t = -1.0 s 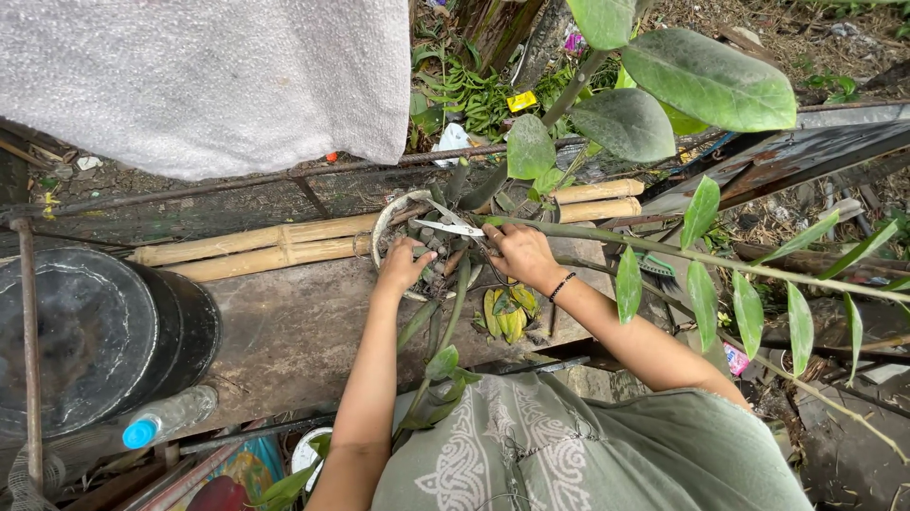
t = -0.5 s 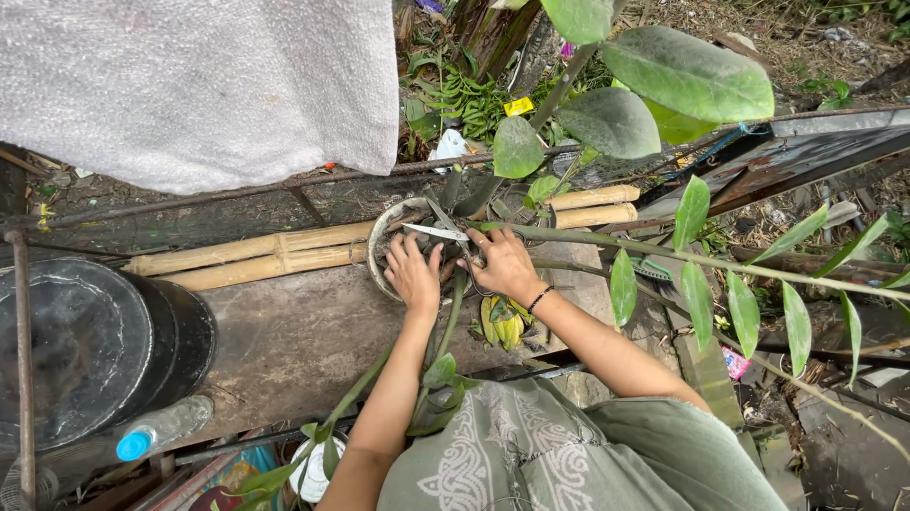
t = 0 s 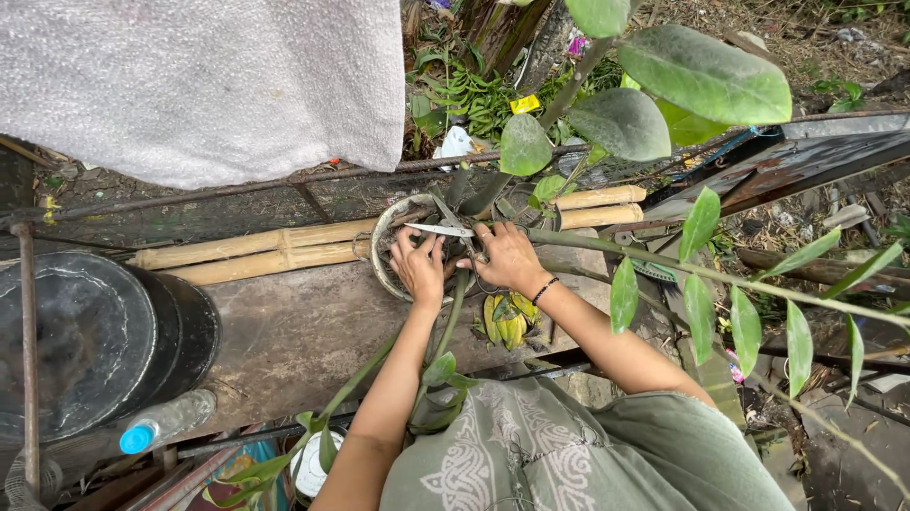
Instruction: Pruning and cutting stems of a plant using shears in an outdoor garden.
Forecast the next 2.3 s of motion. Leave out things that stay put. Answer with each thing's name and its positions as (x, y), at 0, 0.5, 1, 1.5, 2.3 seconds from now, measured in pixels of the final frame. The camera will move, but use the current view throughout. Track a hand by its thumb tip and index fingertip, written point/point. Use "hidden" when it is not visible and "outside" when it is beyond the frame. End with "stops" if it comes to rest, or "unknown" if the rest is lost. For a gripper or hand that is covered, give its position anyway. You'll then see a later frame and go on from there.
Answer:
right hand: (459, 266)/(481, 232) (474, 263)/(484, 234) (461, 259)/(477, 225) (479, 266)/(482, 233) (480, 262)/(480, 232)

